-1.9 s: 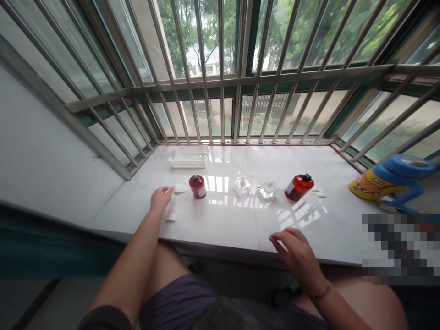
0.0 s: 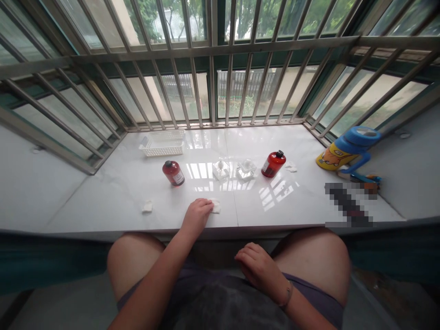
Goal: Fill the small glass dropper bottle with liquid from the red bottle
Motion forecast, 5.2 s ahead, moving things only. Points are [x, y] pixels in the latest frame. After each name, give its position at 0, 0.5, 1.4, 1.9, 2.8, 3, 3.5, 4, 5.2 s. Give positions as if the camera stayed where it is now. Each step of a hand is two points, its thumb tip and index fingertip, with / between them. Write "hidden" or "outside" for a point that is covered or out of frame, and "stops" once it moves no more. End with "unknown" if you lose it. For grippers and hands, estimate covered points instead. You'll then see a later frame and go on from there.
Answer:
small white tissue pad: [215, 207] [242, 204] [255, 197] [196, 197] [258, 193] [279, 207] [234, 197] [213, 184] [263, 219]
left hand: [212, 209]/[217, 208] [237, 204]/[240, 207] [249, 198]/[250, 198] [193, 197]/[194, 197] [254, 193]/[255, 195] [273, 206]/[273, 208] [229, 197]/[230, 198] [207, 185]/[207, 186] [258, 222]/[258, 222]
right hand: [241, 260]/[236, 262] [250, 262]/[244, 262] [251, 253]/[247, 252] [246, 255]/[243, 254] stops

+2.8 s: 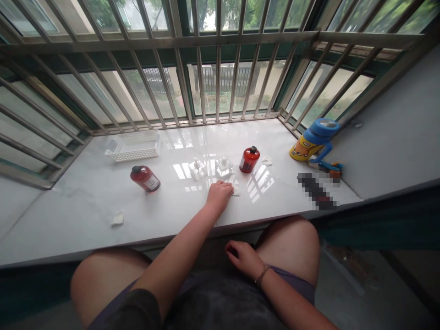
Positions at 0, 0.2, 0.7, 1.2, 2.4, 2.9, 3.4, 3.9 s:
small white tissue pad: [235, 192] [255, 203] [211, 198] [188, 187] [239, 218] [152, 211] [117, 198] [112, 200]
left hand: [232, 192]/[233, 193] [250, 202]/[251, 204] [207, 199]/[208, 199] [184, 189]/[185, 189] [235, 220]/[236, 221] [147, 214]/[146, 215] [114, 191]/[111, 191] [159, 179]/[143, 173]

